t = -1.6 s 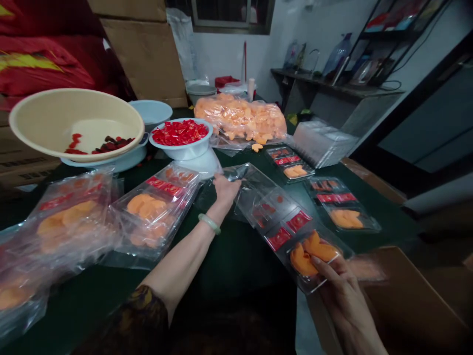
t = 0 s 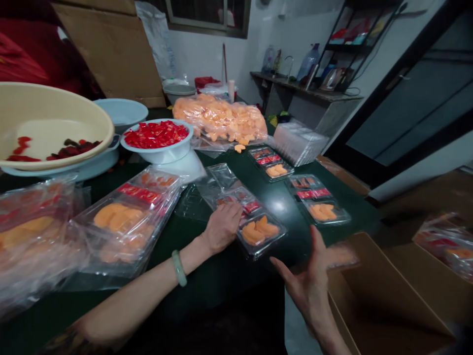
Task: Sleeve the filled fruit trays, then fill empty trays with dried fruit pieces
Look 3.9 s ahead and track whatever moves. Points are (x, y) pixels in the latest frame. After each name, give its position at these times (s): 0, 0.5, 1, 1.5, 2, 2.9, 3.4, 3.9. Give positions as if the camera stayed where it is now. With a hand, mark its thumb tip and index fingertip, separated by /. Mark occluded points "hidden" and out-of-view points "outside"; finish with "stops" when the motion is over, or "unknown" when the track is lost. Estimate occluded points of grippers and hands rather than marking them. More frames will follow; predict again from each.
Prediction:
clear tray filled with dried fruit: (250, 217) (249, 224) (265, 257) (263, 262) (261, 264) (267, 248) (260, 236) (248, 230)
clear plastic sleeve: (223, 185) (216, 188) (220, 179) (219, 175) (248, 192) (240, 197) (231, 189) (227, 183)
left hand: (245, 218)/(245, 210) (235, 251)/(234, 205) (214, 177)/(217, 171) (214, 199)/(204, 190) (225, 201)/(225, 203) (236, 213)/(240, 218) (228, 207)/(233, 209) (225, 206)/(226, 209)
right hand: (274, 251)/(300, 224) (267, 240)/(255, 232) (301, 293)/(276, 278) (300, 296)/(277, 285) (298, 295)/(276, 282) (293, 281)/(282, 268) (279, 256)/(271, 248) (269, 279)/(257, 232)

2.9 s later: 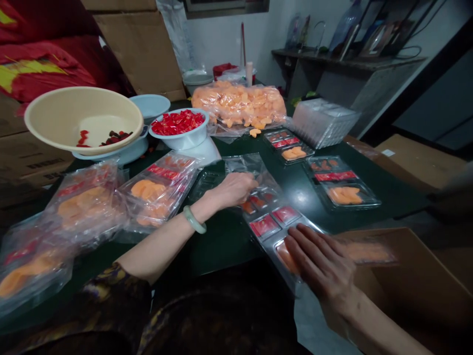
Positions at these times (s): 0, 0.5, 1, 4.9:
clear tray filled with dried fruit: (275, 225) (270, 214) (259, 211) (272, 193)
clear plastic sleeve: (250, 176) (242, 169) (239, 165) hidden
left hand: (246, 190)/(250, 196) (238, 185)/(244, 189) (237, 187)/(238, 190) unknown
right hand: (298, 253)/(287, 240) (288, 232)/(279, 224) (276, 252)/(266, 209) (102, 131)/(107, 126)

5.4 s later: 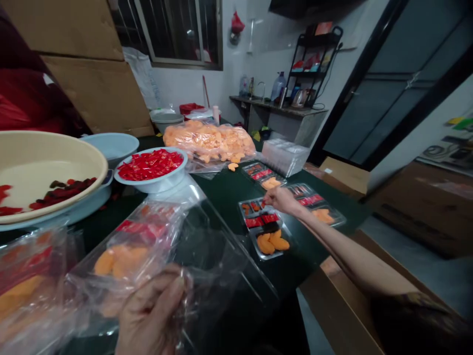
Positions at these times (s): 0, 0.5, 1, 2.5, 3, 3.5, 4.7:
clear tray filled with dried fruit: (264, 226) (264, 226) (264, 226) (277, 226) (337, 278) (322, 334) (288, 312)
clear plastic sleeve: (200, 281) (262, 261) (189, 290) (216, 268) (241, 226) (239, 232) (248, 230)
clear plastic tray lid: (218, 242) (248, 209) (265, 224) (277, 224) (337, 277) (323, 332) (288, 310)
left hand: (182, 283)/(178, 290) (252, 229)/(244, 240) (177, 235)/(176, 252) (243, 234)/(240, 220) (275, 226)/(274, 231) (247, 254)/(253, 255) (233, 267)/(240, 267)
right hand: (271, 201)/(267, 205) (278, 202)/(275, 214) (269, 214)/(273, 213) (281, 216)/(286, 211) (337, 255)/(324, 246) (320, 299)/(309, 287) (297, 284)/(281, 255)

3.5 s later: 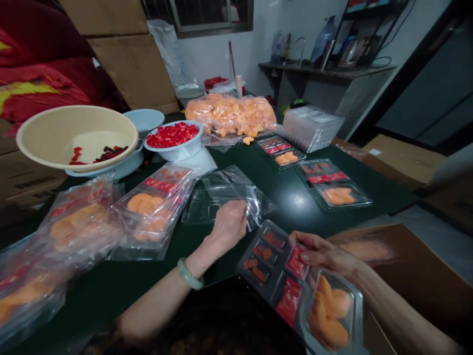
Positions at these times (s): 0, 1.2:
clear tray filled with dried fruit: (299, 288) (273, 266)
clear plastic tray lid: (299, 286) (272, 264)
left hand: (242, 215)/(247, 216) (226, 221)/(233, 223)
right hand: (303, 260)/(297, 251) (283, 244)/(278, 222)

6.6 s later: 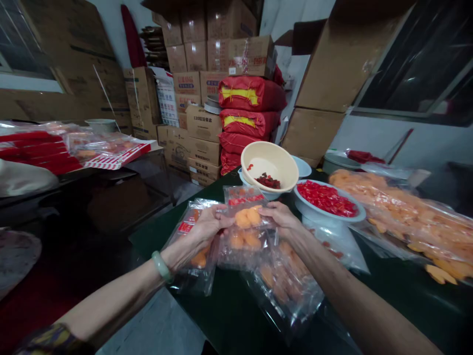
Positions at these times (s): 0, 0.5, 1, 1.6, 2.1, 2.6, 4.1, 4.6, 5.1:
sleeved fruit tray: (246, 207) (352, 315) outside outside outside outside (200, 237) (196, 230) (196, 230)
sleeved fruit tray: (299, 256) (299, 256) (299, 256) (299, 256) (299, 256) (299, 256) (299, 256) (315, 256) (384, 342)
left hand: (241, 222)/(232, 211) (370, 322)/(355, 309) outside outside outside unknown
right hand: (255, 211)/(264, 207) (374, 339)/(368, 296) outside outside outside outside (350, 271)/(353, 271) (329, 262)/(331, 267) outside/(405, 344)

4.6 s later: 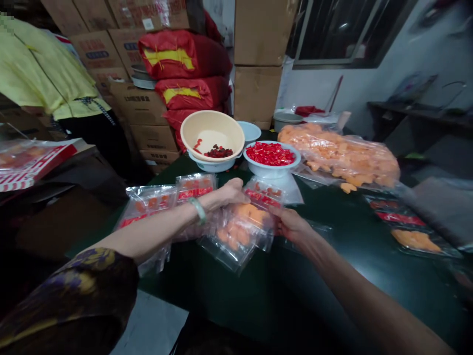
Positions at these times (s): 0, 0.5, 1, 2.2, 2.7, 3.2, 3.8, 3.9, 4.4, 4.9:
sleeved fruit tray: (257, 205) (290, 247) (314, 282) (405, 298) (412, 315) (197, 206) (134, 224) (136, 224) (134, 224) (130, 225)
sleeved fruit tray: (195, 192) (195, 192) (195, 192) (195, 192) (195, 192) (195, 192) (195, 192) (198, 199) (213, 193) (177, 195)
left hand: (251, 202)/(247, 194) (301, 243)/(295, 238) (310, 272)/(301, 261) (397, 353)/(406, 344) (401, 304)/(386, 306) (184, 203)/(186, 201) (129, 224)/(131, 221) (128, 224)/(127, 221) (123, 224)/(124, 217) (97, 209)/(89, 203)
right hand: (266, 206)/(268, 209) (304, 250)/(302, 241) (333, 288)/(329, 273) outside/(414, 323) unknown

